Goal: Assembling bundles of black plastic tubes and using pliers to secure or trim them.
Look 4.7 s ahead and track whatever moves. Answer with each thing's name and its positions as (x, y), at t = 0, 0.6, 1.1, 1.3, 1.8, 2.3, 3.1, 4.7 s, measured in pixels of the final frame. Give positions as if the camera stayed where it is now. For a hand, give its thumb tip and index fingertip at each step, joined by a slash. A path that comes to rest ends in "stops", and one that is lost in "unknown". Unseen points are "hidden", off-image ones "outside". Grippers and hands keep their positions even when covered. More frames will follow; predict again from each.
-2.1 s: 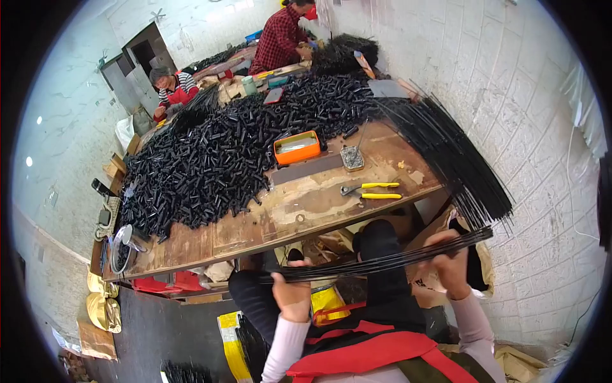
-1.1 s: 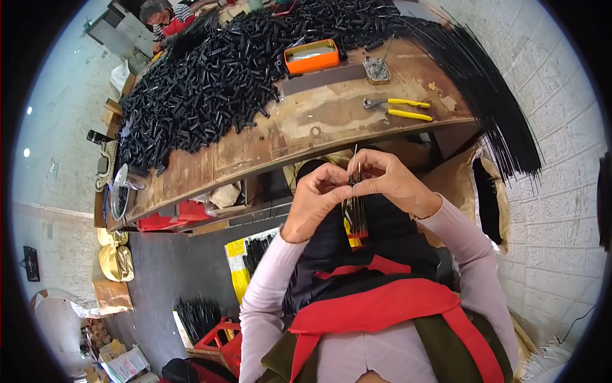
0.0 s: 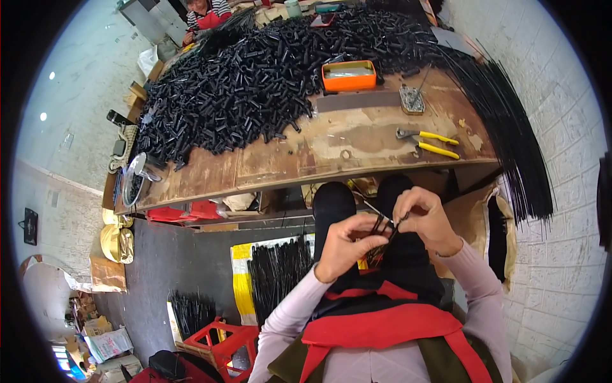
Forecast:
bundle of thin black ribs: (377, 244) (378, 228) (338, 226) (324, 216) (324, 212) (361, 233) (373, 249) (396, 235)
black plastic tube: hidden hidden hidden hidden (316, 115) (370, 184) (385, 201) (395, 197)
left hand: (383, 240)/(381, 224) (383, 230)/(383, 219) (332, 214)/(326, 215) (321, 202)/(319, 199) (327, 196)/(326, 189) (367, 217)/(375, 191) (385, 224)/(389, 204) (400, 211)/(386, 195)
right hand: (396, 231)/(402, 216) (398, 219)/(403, 203) (341, 181)/(338, 179) (315, 98)/(315, 93) (323, 119)/(318, 115) (374, 179)/(364, 175) (396, 201)/(394, 194) (405, 203)/(409, 179)

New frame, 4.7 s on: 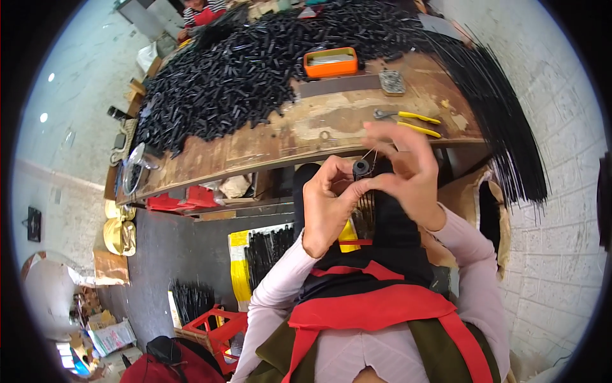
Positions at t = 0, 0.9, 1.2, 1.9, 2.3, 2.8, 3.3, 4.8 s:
bundle of thin black ribs: (364, 206) (327, 204) (324, 201) (326, 190) (332, 173) (323, 190) (321, 221) (315, 226)
black plastic tube: (361, 169) (302, 147) (297, 142) (309, 144) (317, 140) (311, 159) (314, 191) (305, 201)
yellow-handled pliers: (405, 121) (405, 121) (405, 121) (405, 121) (405, 121) (419, 119) (365, 179) (364, 228)
left hand: (369, 184)/(355, 168) (313, 161)/(307, 141) (300, 150)/(305, 133) (318, 148)/(318, 135) (329, 144)/(329, 135) (334, 162)/(332, 154) (333, 198)/(339, 169) (317, 218)/(339, 186)
right hand: (370, 173)/(373, 149) (322, 188)/(327, 187) (315, 183)/(320, 183) (323, 181)/(328, 185) (405, 141)/(411, 124) (408, 126)/(405, 126) (382, 179)/(353, 150) (376, 262)/(361, 233)

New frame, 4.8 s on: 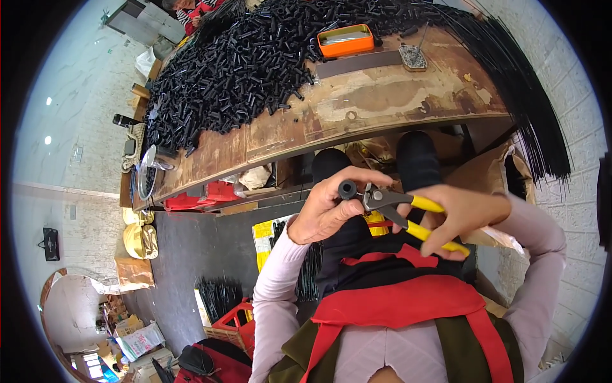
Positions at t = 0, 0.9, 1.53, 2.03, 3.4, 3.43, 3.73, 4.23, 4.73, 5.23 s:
bundle of thin black ribs: (360, 214) (364, 211) (365, 202) (364, 178) (374, 192) (373, 193) (370, 205) (360, 215) (358, 210) (367, 208)
black plastic tube: (347, 189) (352, 182) (352, 182) (339, 152) (356, 163) (358, 163) (369, 161) (360, 174) (348, 163) (369, 163)
yellow-handled pliers: (409, 213) (403, 193) (404, 191) (459, 63) (463, 57) (460, 63) (430, 147) (415, 166) (389, 134) (422, 184)
left hand: (366, 207)/(380, 169) (367, 193)/(377, 173) (363, 189)/(362, 182) (347, 149)/(356, 143) (354, 163)/(370, 141) (356, 164)/(372, 140) (360, 161)/(387, 144) (348, 178)/(375, 158) (333, 164)/(360, 137) (356, 161)/(382, 171)
right hand: (424, 248)/(405, 218) (408, 207)/(405, 186) (402, 207)/(409, 205) (458, 71)/(461, 68) (452, 72)/(454, 75) (448, 75)/(450, 80) (399, 168)/(399, 160) (383, 179)/(383, 170) (383, 160)/(382, 147) (423, 193)/(403, 169)

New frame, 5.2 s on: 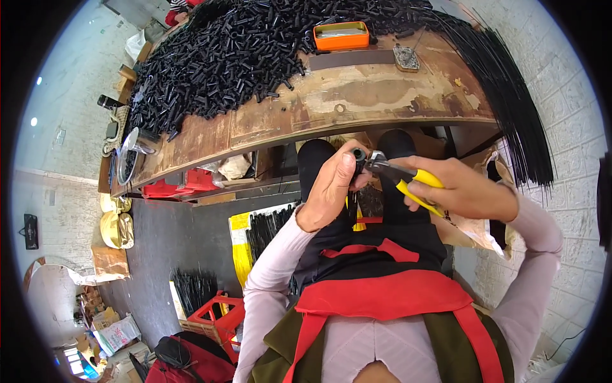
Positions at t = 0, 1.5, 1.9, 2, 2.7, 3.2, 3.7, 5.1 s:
bundle of thin black ribs: (354, 199) (264, 211) hidden hidden hidden hidden hidden hidden
yellow-handled pliers: (409, 179) (437, 93) (434, 103) (446, 102) (453, 104) stops
left hand: (346, 151)/(370, 164) (257, 197)/(263, 196) (265, 232)/(254, 222) (260, 232)/(255, 226) (299, 195)/(298, 179) (300, 201)/(299, 191) (302, 205)/(300, 196) (316, 195)/(320, 185)
right hand: (411, 186)/(392, 163) (446, 98)/(446, 84) (448, 114)/(446, 103) (444, 112)/(441, 104) (459, 52)/(459, 45) (419, 48)/(414, 46) (410, 15)/(408, 4) (480, 88)/(483, 88)

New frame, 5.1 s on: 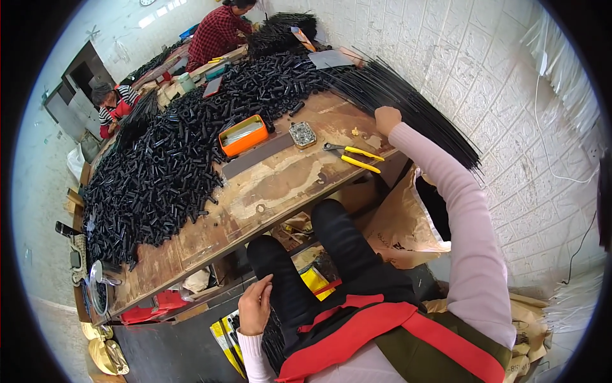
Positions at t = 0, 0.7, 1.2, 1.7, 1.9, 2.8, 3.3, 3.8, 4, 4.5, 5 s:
bundle of thin black ribs: (382, 103) (413, 77) (355, 38) (183, 156) (181, 179) (228, 233) (232, 248) (241, 223) (241, 212) (237, 199) (260, 204)
single black rib: hidden hidden hidden hidden hidden (184, 207) (214, 190) (288, 21) (365, 31) hidden hidden
left hand: (269, 287)/(269, 278) (273, 289)/(273, 280) (297, 269)/(302, 259) (206, 200)/(224, 198) (202, 236)/(221, 223) (231, 243)/(248, 226) (228, 233)/(231, 211) (243, 224)/(256, 213) (244, 217)/(255, 208) (223, 189)/(250, 182) (253, 211)/(275, 202)
right hand: (379, 121)/(382, 120) (381, 81)/(390, 84) (332, 25)/(346, 35) (210, 143)/(206, 166) (185, 53)/(171, 79) (195, 194)/(213, 180) (244, 25)/(245, 50) unknown

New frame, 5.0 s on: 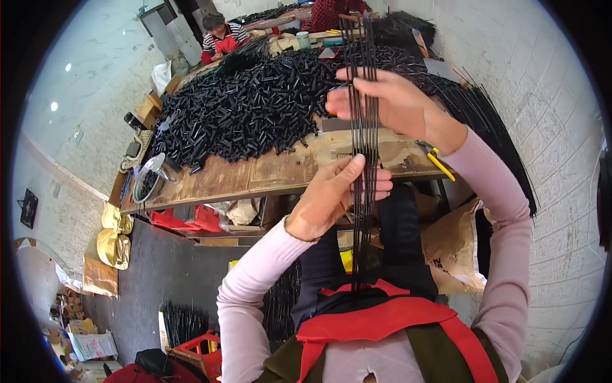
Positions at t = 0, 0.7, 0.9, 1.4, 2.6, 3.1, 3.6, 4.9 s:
bundle of thin black ribs: (364, 148) (380, 154) (374, 138) (345, 166) (348, 132) (347, 125) (346, 146) (343, 147)
thin silver wire: hidden hidden hidden hidden hidden (342, 90) (353, 118) (347, 122)
left hand: (358, 150)/(375, 154) (371, 141)/(391, 146) (359, 127)/(385, 134) (314, 108)/(325, 107) (353, 160)/(355, 136) (354, 147)/(349, 121) (348, 129)/(350, 120) (342, 132)/(344, 122)
right hand: (354, 75)/(335, 73) (376, 91)/(351, 95) (370, 99)/(350, 96) (345, 187)/(338, 187) (349, 103)/(351, 103) (354, 89)/(354, 89) (384, 130)/(356, 115) (372, 133)/(359, 118)

